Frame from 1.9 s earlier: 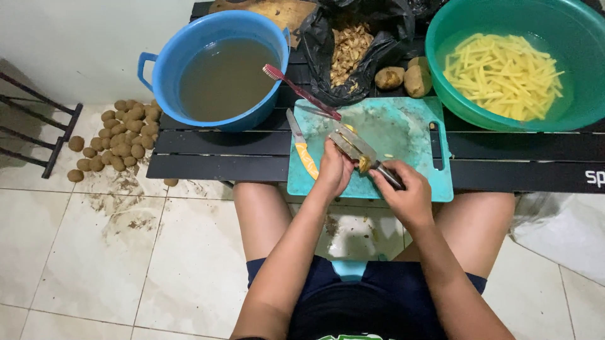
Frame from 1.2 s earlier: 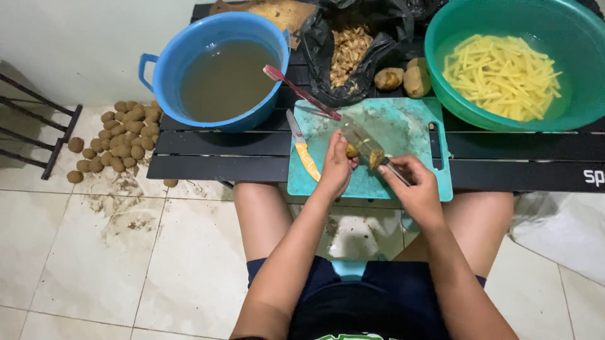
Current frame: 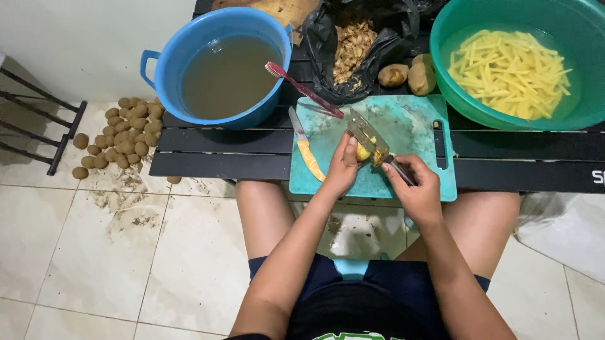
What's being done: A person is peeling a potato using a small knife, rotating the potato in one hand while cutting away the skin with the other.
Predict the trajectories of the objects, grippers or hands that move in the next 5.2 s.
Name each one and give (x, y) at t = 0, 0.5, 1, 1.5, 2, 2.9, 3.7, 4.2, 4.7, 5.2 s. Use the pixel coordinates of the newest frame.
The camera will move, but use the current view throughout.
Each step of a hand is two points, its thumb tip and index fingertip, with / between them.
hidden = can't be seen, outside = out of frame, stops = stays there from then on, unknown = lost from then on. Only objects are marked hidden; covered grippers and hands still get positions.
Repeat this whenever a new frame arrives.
left hand: (356, 138)/(351, 129) (339, 137)/(351, 132) (338, 138)/(344, 130) (357, 142)/(373, 138) (340, 137)/(354, 137) (351, 149)/(355, 136) (363, 152)/(361, 135) (344, 144)/(356, 136) (344, 145)/(349, 135) (343, 142)/(360, 138)
right hand: (387, 165)/(392, 165) (382, 170)/(391, 168) (384, 169)/(390, 168) (394, 158)/(399, 160) (386, 167)/(392, 167) (388, 170)/(395, 167) (392, 164)/(397, 164) (389, 169)/(399, 166) (388, 170)/(395, 169) (399, 166)/(404, 164)

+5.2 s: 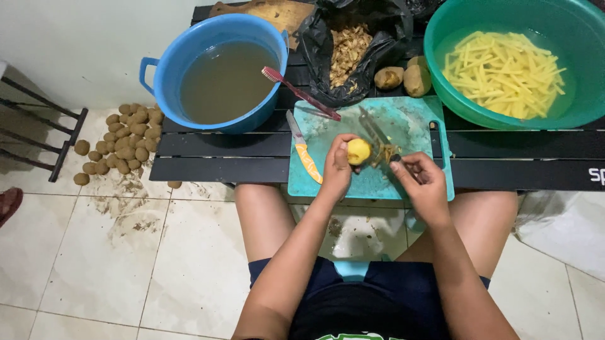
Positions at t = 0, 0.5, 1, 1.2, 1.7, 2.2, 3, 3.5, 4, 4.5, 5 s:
small yellow potato: (357, 151) (348, 144) (347, 142) (347, 149) (347, 139) (349, 149) (362, 148) (347, 142) (348, 150) (364, 155) (352, 145)
black-handled peeler knife: (389, 148) (384, 152) (372, 161) (376, 159) (373, 162) (374, 159) (393, 142) (371, 160) (375, 159) (382, 151) (382, 155)
left hand: (340, 143)/(357, 139) (339, 136)/(348, 133) (333, 131)/(347, 139) (333, 135)/(347, 138) (330, 132)/(346, 131) (335, 136)/(348, 141) (348, 141)/(360, 138) (332, 131)/(348, 131) (338, 137)/(347, 135) (345, 145)/(354, 138) (342, 133)/(354, 133)
right hand: (397, 165)/(401, 163) (389, 166)/(395, 164) (375, 174)/(385, 170) (379, 170)/(385, 170) (378, 176)/(386, 172) (379, 172)/(386, 170) (400, 156)/(404, 160) (374, 173)/(385, 171) (380, 171)/(387, 172) (386, 167)/(393, 167) (387, 170)/(397, 164)

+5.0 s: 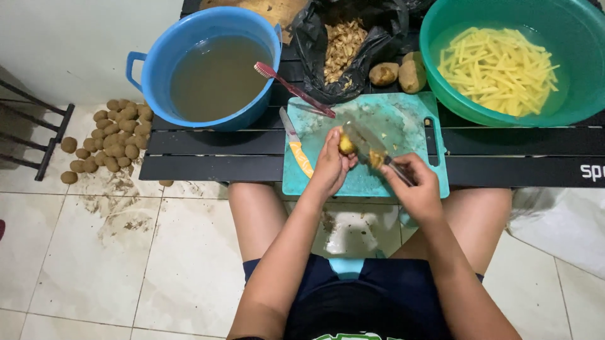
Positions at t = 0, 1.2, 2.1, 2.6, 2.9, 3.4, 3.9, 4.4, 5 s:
small yellow potato: (347, 144) (337, 134) (380, 149) (344, 133) (316, 136) (335, 144) (339, 143) (341, 138) (344, 140)
black-handled peeler knife: (378, 154) (387, 140) (390, 142) (401, 140) (360, 172) (398, 157) (411, 169) (403, 155) (375, 150)
small pile of potato peels: hidden (377, 150) (377, 155) (377, 158) (377, 158) (389, 160) (402, 152) (407, 147) (396, 144)
left hand: (337, 131)/(349, 131) (345, 137)/(333, 115) (391, 160)/(381, 134) (357, 138)/(342, 119) (325, 136)/(307, 125) (347, 144)/(329, 132) (349, 144)/(333, 132) (343, 137)/(333, 128) (336, 135)/(343, 126)
right hand: (383, 169)/(393, 163) (391, 164)/(401, 156) (395, 166)/(402, 156) (407, 165)/(416, 156) (371, 196)/(370, 174) (408, 184)/(411, 167) (423, 191)/(424, 174) (413, 179)/(415, 162) (382, 170)/(386, 155)

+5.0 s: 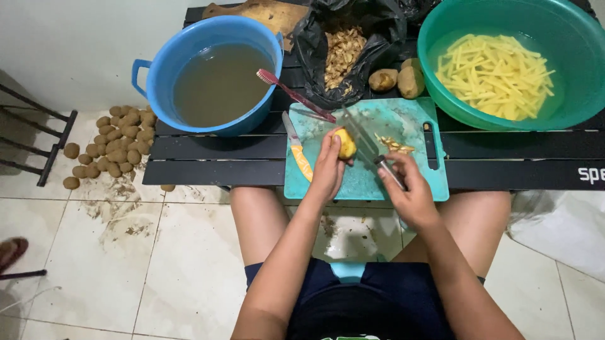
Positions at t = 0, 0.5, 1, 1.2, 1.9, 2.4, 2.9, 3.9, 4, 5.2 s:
black-handled peeler knife: (374, 153) (360, 165) (366, 157) (367, 154) (365, 161) (367, 144) (370, 156) (363, 159) (366, 157) (365, 163)
left hand: (336, 138)/(342, 130) (329, 143)/(334, 131) (334, 149)/(340, 140) (335, 147)/(344, 139) (329, 141)/(337, 136) (337, 144)/(348, 140) (324, 134)/(338, 136) (332, 140)/(347, 147) (336, 138)/(351, 149) (329, 140)/(338, 135)
right hand: (382, 173)/(385, 158) (368, 183)/(370, 173) (372, 173)/(377, 166) (374, 169)/(379, 162) (371, 176)/(377, 168) (372, 157)/(377, 150) (377, 173)/(382, 163) (371, 172)/(374, 168) (373, 171)/(375, 166) (372, 177)/(375, 167)

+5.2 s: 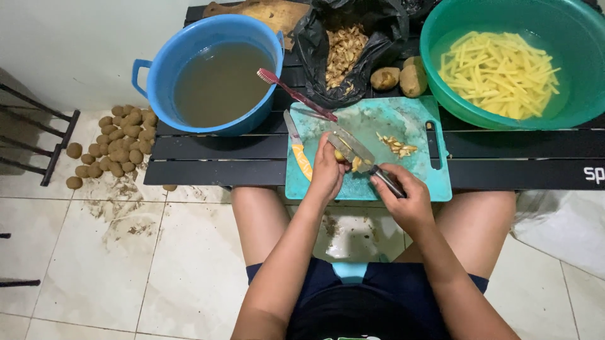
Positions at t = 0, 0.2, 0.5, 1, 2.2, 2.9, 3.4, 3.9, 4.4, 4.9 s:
small yellow potato: (342, 151) (342, 153) (345, 155) (360, 162) (355, 157) (343, 143) (344, 146) (348, 151) (344, 145) (343, 146)
black-handled peeler knife: (367, 162) (368, 161) (369, 158) (376, 152) (384, 154) (364, 168) (364, 165) (368, 156) (376, 151) (362, 160)
left hand: (330, 140)/(340, 135) (332, 143)/(331, 134) (334, 143)/(338, 134) (349, 148)/(358, 146) (343, 145)/(357, 141) (322, 135)/(349, 139) (329, 139)/(352, 144) (336, 140)/(347, 134) (329, 137)/(347, 140) (326, 136)/(344, 134)
right hand: (374, 177)/(377, 167) (376, 174)/(378, 168) (377, 173)/(378, 168) (388, 165)/(388, 160) (391, 168)/(396, 162) (372, 180)/(376, 172) (373, 176)/(377, 171) (375, 170)/(378, 168) (384, 164)/(385, 161) (368, 174)/(373, 169)

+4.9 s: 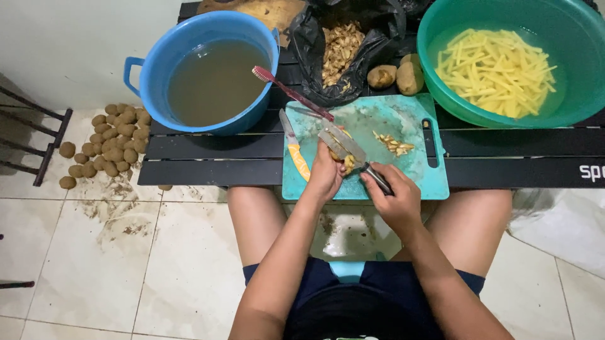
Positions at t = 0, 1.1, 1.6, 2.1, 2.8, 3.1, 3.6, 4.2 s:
small yellow potato: (339, 145) (337, 145) (347, 153) (338, 146) (355, 154) (342, 151) (344, 155) (342, 149)
black-handled peeler knife: (358, 160) (358, 159) (366, 152) (370, 159) (380, 144) (373, 166) (370, 165) (373, 160)
left hand: (322, 135)/(340, 132) (319, 136)/(321, 128) (332, 141)/(342, 133) (325, 135)/(336, 139) (340, 140)/(356, 141) (330, 139)/(340, 133) stops
right hand: (364, 173)/(370, 168) (363, 173)/(370, 168) (369, 166)/(376, 163) (376, 174)/(380, 171) (389, 157)/(391, 157) (377, 180)/(382, 176) (375, 176)/(380, 173) (381, 174)/(385, 171)

